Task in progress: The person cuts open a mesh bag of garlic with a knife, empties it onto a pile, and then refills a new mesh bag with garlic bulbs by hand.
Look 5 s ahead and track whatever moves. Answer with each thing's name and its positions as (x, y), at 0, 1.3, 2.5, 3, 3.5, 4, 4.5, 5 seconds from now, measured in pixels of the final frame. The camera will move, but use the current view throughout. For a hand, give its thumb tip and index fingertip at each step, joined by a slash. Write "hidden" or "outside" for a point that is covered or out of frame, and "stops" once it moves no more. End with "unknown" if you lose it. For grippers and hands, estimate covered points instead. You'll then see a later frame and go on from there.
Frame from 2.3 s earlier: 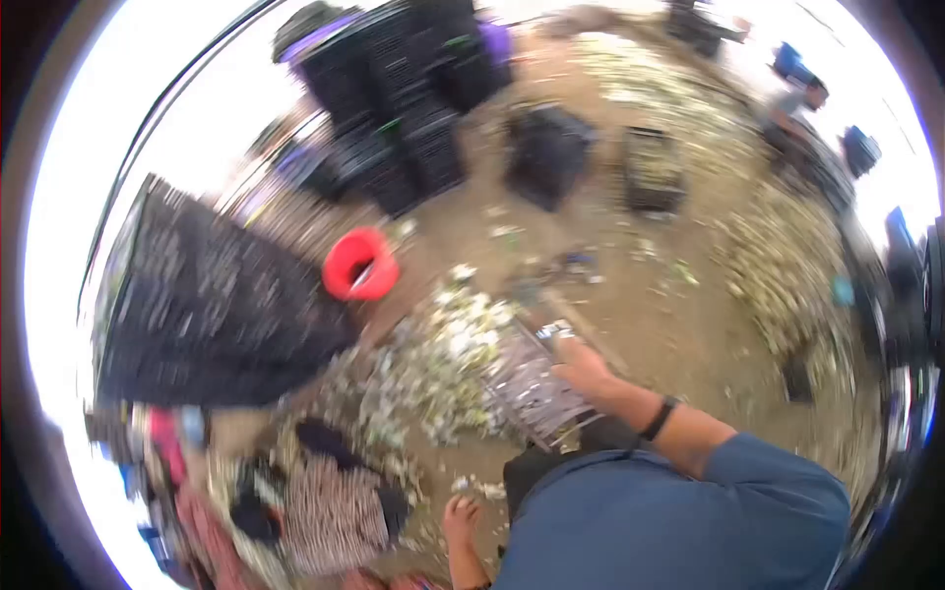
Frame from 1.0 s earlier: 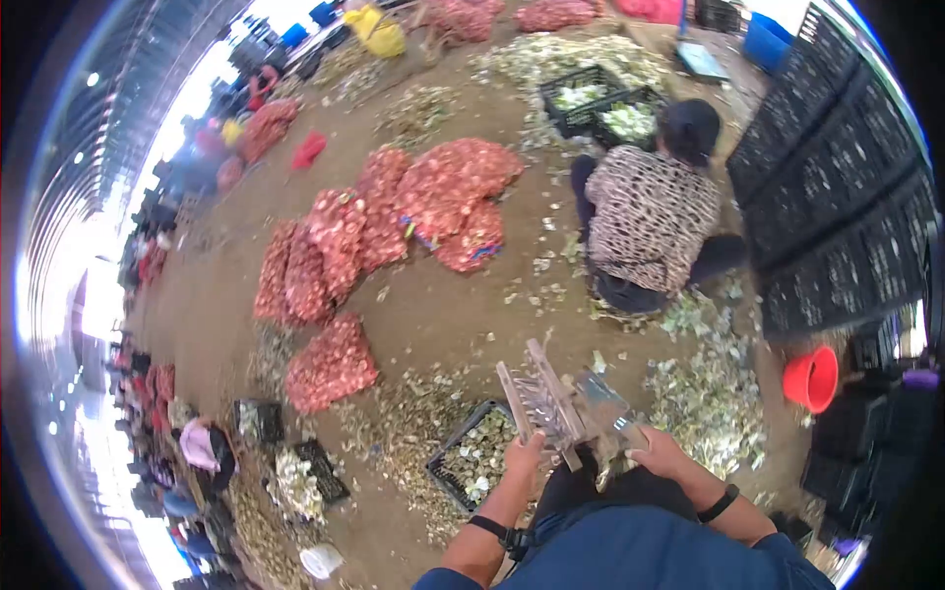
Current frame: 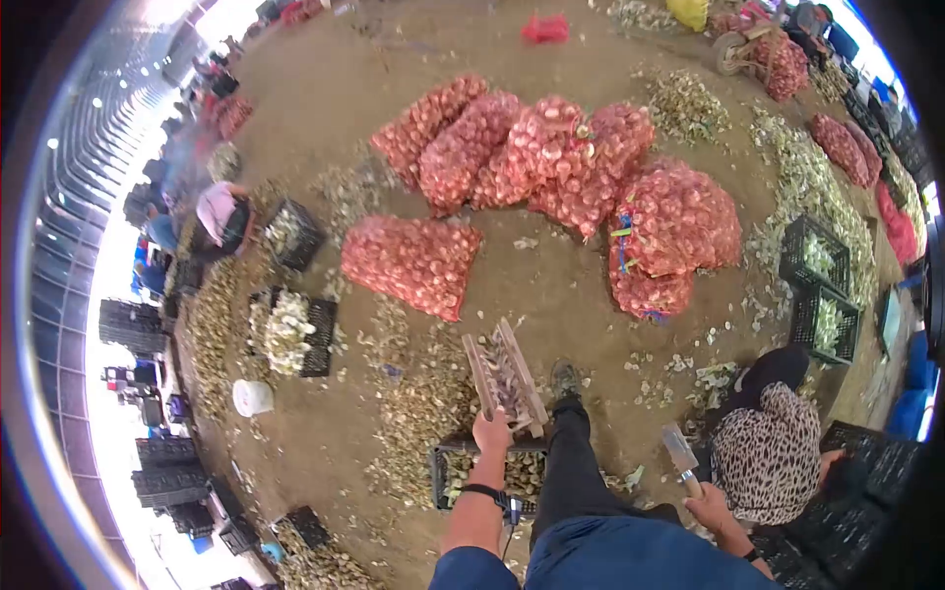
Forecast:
small wooden folding stool: (505, 379) (478, 357) stops
cleaver knife with wooden handle: (681, 454) (682, 333) (644, 208) (627, 222) (690, 203) (654, 196) (551, 134) (542, 116)
blue tie string: (622, 243) (622, 243) (609, 232) (608, 237) (604, 228) (615, 201) (560, 125) (573, 113)
left hand: (500, 409)/(492, 414) (580, 318)/(574, 316) (619, 218)/(615, 226) (612, 227)/(608, 236) (608, 223)/(606, 227) (619, 193)/(618, 200) (559, 112)/(543, 108) (579, 122)/(566, 106)
right hand: (684, 503)/(693, 498) (682, 351)/(683, 356) (651, 204)/(655, 214) (630, 220)/(637, 225) (670, 208)/(674, 220) (655, 195)/(659, 198) (618, 168)/(627, 170) (653, 231)/(642, 249)

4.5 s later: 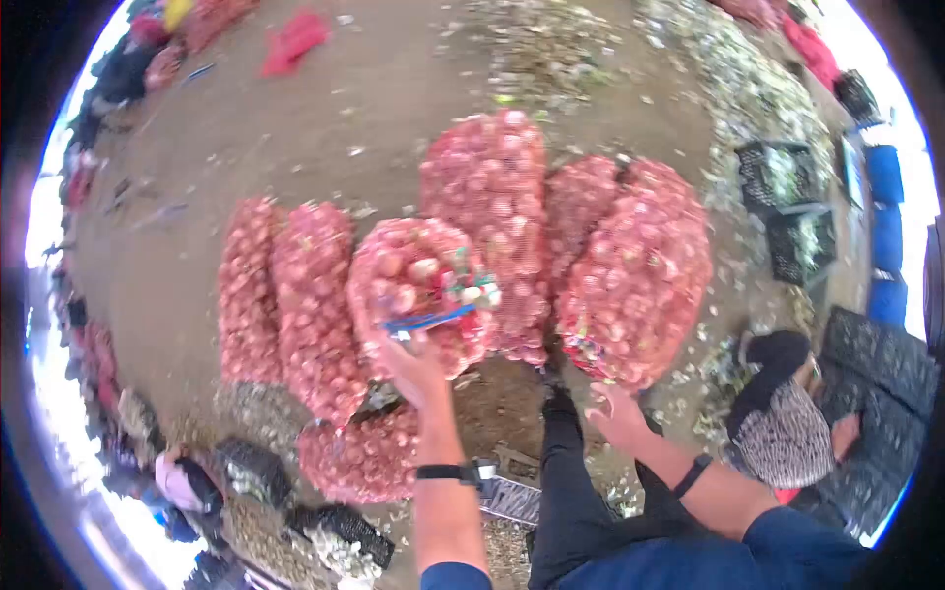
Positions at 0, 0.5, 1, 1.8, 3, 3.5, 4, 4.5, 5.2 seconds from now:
cleaver knife with wooden handle: (422, 320) (386, 325) (373, 310) stops
red mesh garlic bag: (635, 277) (640, 274) (639, 273) (677, 290) (669, 289) (698, 296) (708, 272) (721, 277) (679, 272)
blue tie string: (431, 319) (442, 299) (447, 305) (447, 305) (447, 305) (447, 305) (447, 305) hidden hidden
left hand: (426, 339)/(393, 340) (478, 353)/(437, 344) (604, 316)/(592, 314) (693, 362)/(687, 349) (691, 372)/(690, 360) (746, 383)/(746, 377) (784, 299)/(781, 289) (829, 293)/(825, 285) (814, 327)/(801, 316)
right hand: (589, 417)/(596, 388) (634, 368)/(624, 381) (628, 364)/(622, 365) (714, 401)/(703, 408) (718, 387)/(712, 386) (752, 384)/(746, 381) (788, 343)/(778, 349) (803, 345)/(794, 346) (760, 344)/(752, 346)

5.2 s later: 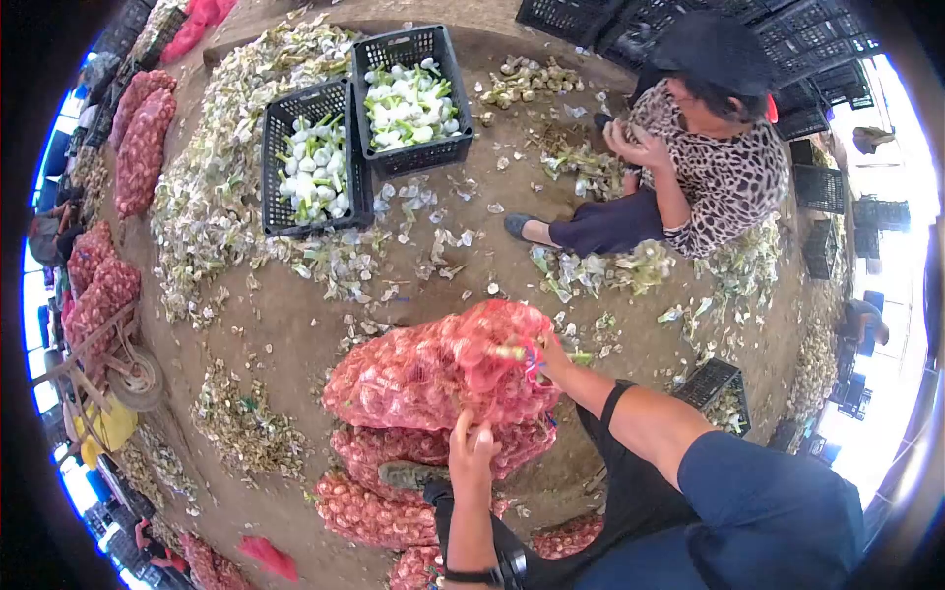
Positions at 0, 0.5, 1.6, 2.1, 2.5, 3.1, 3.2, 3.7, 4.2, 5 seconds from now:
red mesh garlic bag: (440, 369) (446, 334) (441, 313) (441, 313) (441, 313) (441, 313) (441, 313) (440, 308) (440, 314) (410, 360)
left hand: (483, 432)/(471, 416) (419, 517)/(411, 503) (371, 524)/(358, 501) (229, 357)/(235, 343) (211, 364)/(222, 355) (295, 311)/(292, 309) (318, 302)/(314, 296) (326, 284)/(323, 295) (321, 278)/(308, 284) (284, 363)/(267, 358)
right hand: (527, 345)/(531, 339) (528, 319)/(528, 318) (548, 363)/(542, 359) (591, 505)/(598, 506) (419, 476)/(418, 475) (378, 424)/(373, 422) (389, 409)/(385, 407) (418, 381)/(410, 375) (395, 393)/(384, 387) (382, 431)/(383, 429)

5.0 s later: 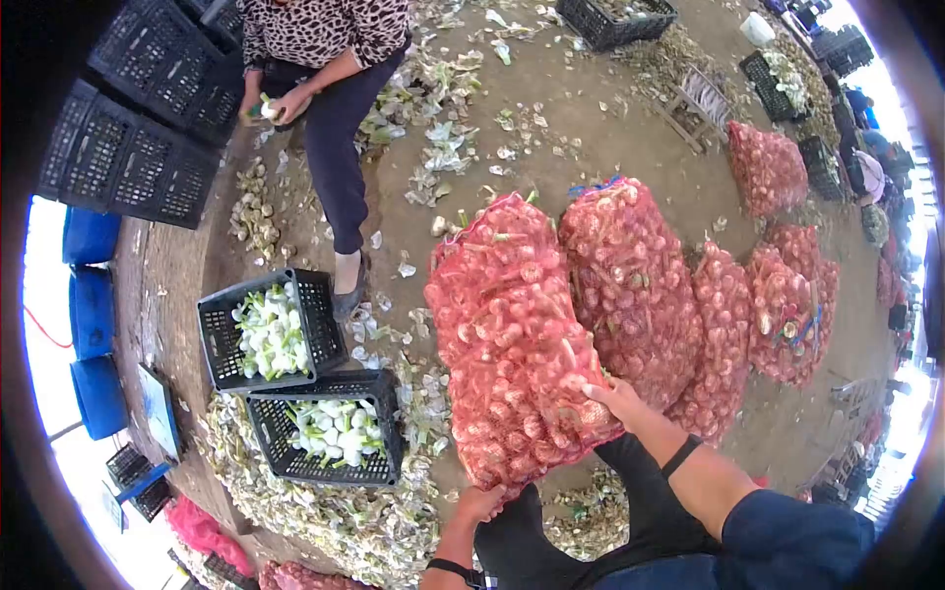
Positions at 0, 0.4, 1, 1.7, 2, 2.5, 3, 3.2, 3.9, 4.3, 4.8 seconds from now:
red mesh garlic bag: (514, 347) (554, 350) (676, 432) (722, 438) (659, 455) (654, 466) (779, 464) (627, 426) (766, 427) (650, 483) (769, 519)
left hand: (507, 486)/(501, 501) (504, 515)/(502, 512) outside unknown
right hand: (589, 390)/(593, 385) (665, 335)/(655, 341) (785, 396)/(771, 405) (886, 291)/(873, 316) (820, 402)/(802, 415) (771, 418)/(761, 430) unknown

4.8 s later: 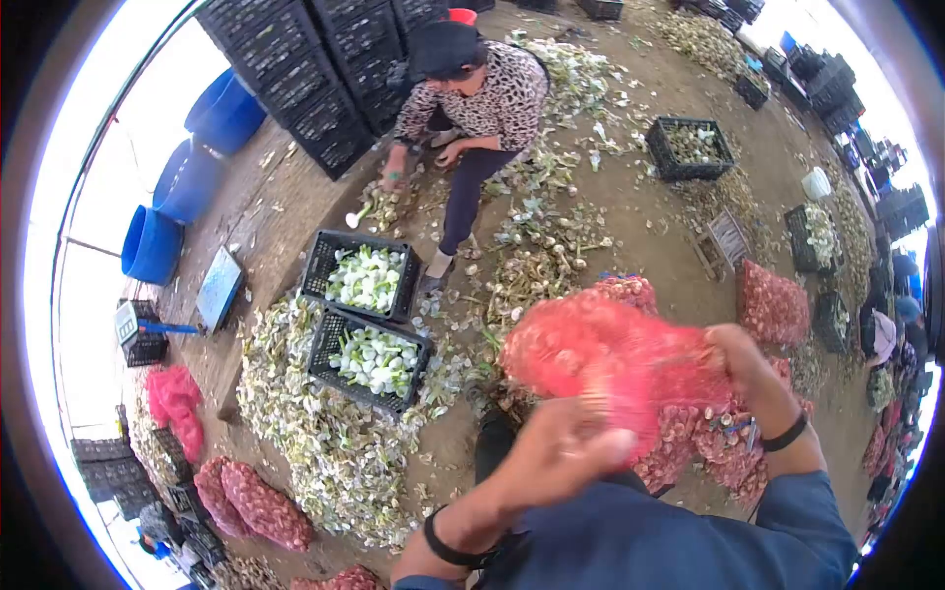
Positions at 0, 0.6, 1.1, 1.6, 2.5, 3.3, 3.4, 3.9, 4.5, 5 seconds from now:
red mesh garlic bag: (605, 361) (594, 383) (608, 339) (651, 295) (650, 320) (680, 394) (662, 406) (626, 403) (593, 428) (539, 420)
left hand: (626, 437)/(627, 423) (548, 479)/(550, 477) (590, 400)/(595, 392) (665, 475)/(632, 470) (602, 473)/(583, 461) (656, 580)/(674, 541) (643, 569)/(648, 535) (515, 495)/(511, 465) (487, 438)/(473, 439) (566, 546)/(576, 539)
right hand: (710, 332)/(701, 347) (685, 397)/(672, 400) (701, 312)/(686, 318) (743, 250)/(713, 250) (737, 235)/(705, 238) (788, 419)/(776, 409) (768, 436)/(760, 425) (695, 435)/(725, 393) (702, 453)/(697, 442) (574, 511)/(578, 483)

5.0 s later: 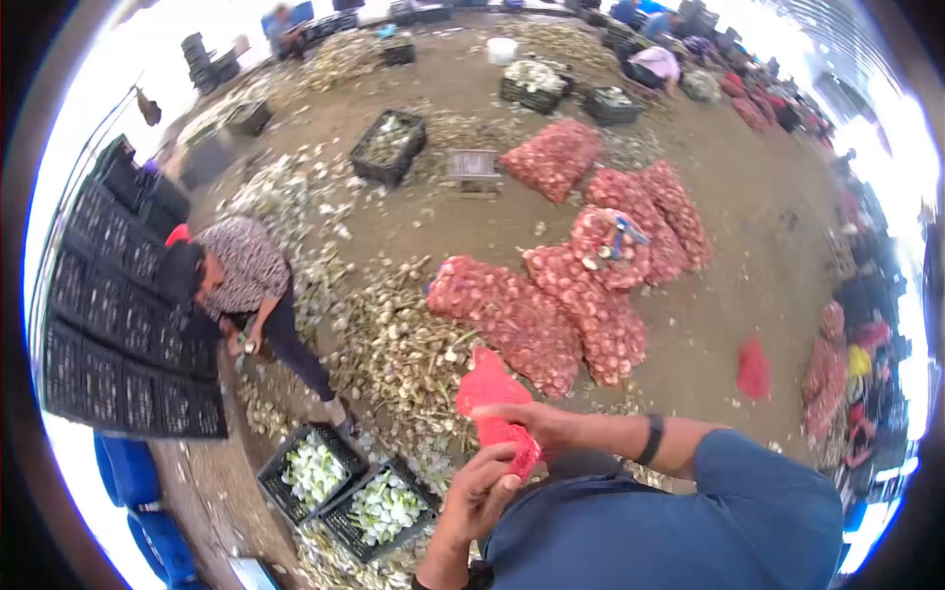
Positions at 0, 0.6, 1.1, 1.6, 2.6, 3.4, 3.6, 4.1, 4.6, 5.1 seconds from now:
cleaver knife with wooden handle: (629, 229) (629, 229) (629, 229) (629, 229) (629, 229) (623, 222) (637, 229) (627, 227) (615, 213) (521, 137)
red mesh garlic bag: (496, 413) (461, 435) (551, 447) (739, 347) (682, 319) stops
left hand: (500, 466)/(506, 456) (462, 447)/(447, 429) (615, 433)/(609, 415) (648, 425)/(638, 423) (566, 456)/(560, 457) (561, 475)/(555, 485) (558, 471)/(553, 479) (515, 430)/(513, 431) (477, 351)/(470, 354) (439, 222)/(440, 230)
right hand: (500, 442)/(482, 425) (531, 476)/(509, 471) (636, 407)/(628, 405) (772, 323)/(773, 324) (678, 334)/(678, 334) (605, 211)/(601, 219) (615, 218)/(610, 223) (630, 239)/(624, 236) (611, 209)/(607, 210) (529, 127)/(524, 129)

